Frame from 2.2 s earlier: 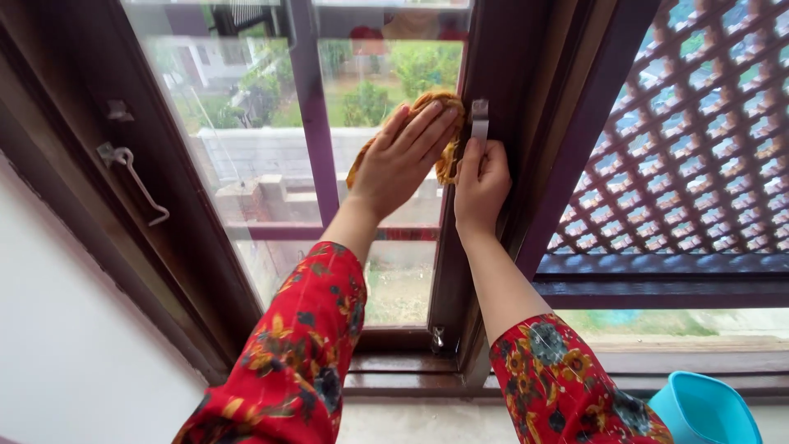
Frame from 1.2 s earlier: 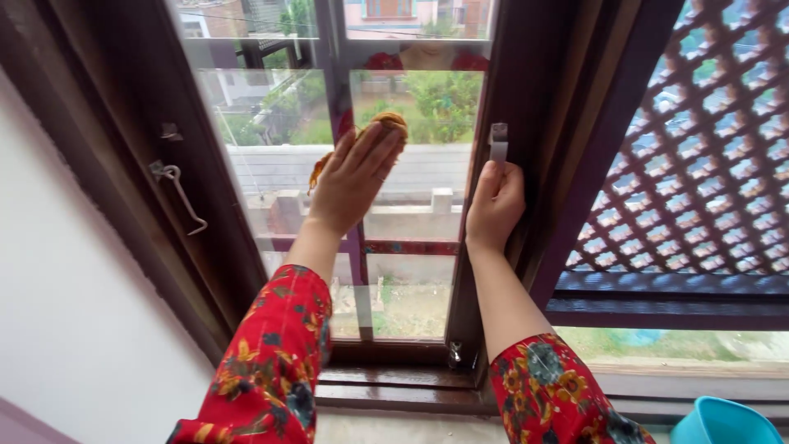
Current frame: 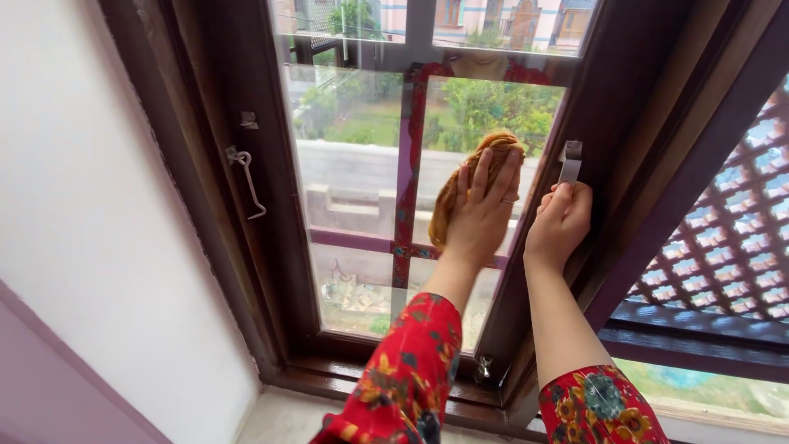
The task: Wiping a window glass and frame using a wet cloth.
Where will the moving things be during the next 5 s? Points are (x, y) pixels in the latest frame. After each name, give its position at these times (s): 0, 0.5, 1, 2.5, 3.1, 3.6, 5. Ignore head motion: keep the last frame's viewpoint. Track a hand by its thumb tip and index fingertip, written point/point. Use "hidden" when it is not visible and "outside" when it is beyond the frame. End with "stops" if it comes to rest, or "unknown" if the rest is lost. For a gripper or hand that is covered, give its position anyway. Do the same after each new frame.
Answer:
mustard yellow cloth: (475, 185) (548, 74) (514, 138) outside outside outside outside
left hand: (507, 197)/(515, 158) (568, 81)/(598, 31) (519, 146)/(557, 119) outside outside outside outside
right hand: (569, 182)/(555, 193) (565, 184)/(554, 194) (565, 183)/(552, 193) (549, 193)/(535, 206) outside (582, 1)/outside outside

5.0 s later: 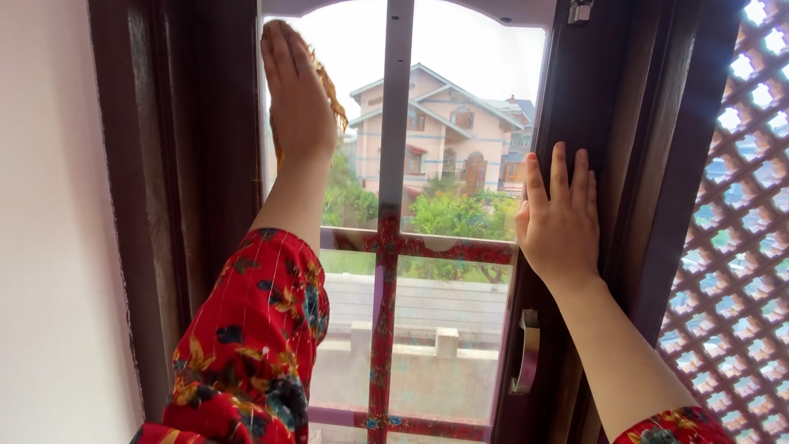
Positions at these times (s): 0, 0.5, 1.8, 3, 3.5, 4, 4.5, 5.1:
mustard yellow cloth: (306, 86) (444, 97) (480, 277) (465, 418) (343, 408) (326, 443) outside outside
left hand: (308, 72)/(288, 26) (475, 60)/(474, 8) (522, 290)/(534, 257) (481, 433)/(503, 406) (342, 418)/(363, 390) (338, 435)/(306, 424) outside outside
right hand: (528, 202)/(532, 156) (537, 199)/(539, 152) (517, 298)/(542, 255) (534, 369)/(538, 360) (533, 378)/(538, 363) (534, 376)/(540, 370) (531, 381)/(536, 369) (534, 384)/(537, 370)

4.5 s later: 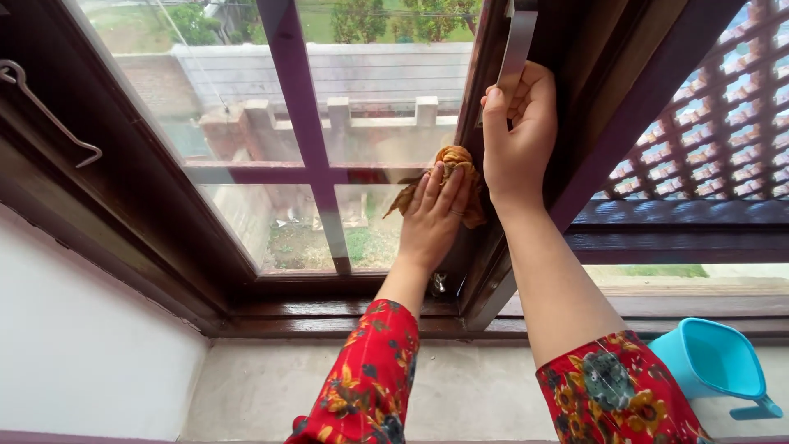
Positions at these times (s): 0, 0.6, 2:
mustard yellow cloth: (444, 185) (293, 204) (351, 282)
left hand: (451, 205)/(464, 173) (319, 213)/(291, 189) (343, 270)/(327, 277)
right hand: (494, 91)/(504, 74) (497, 94)/(504, 75) (407, 283)/(400, 283)

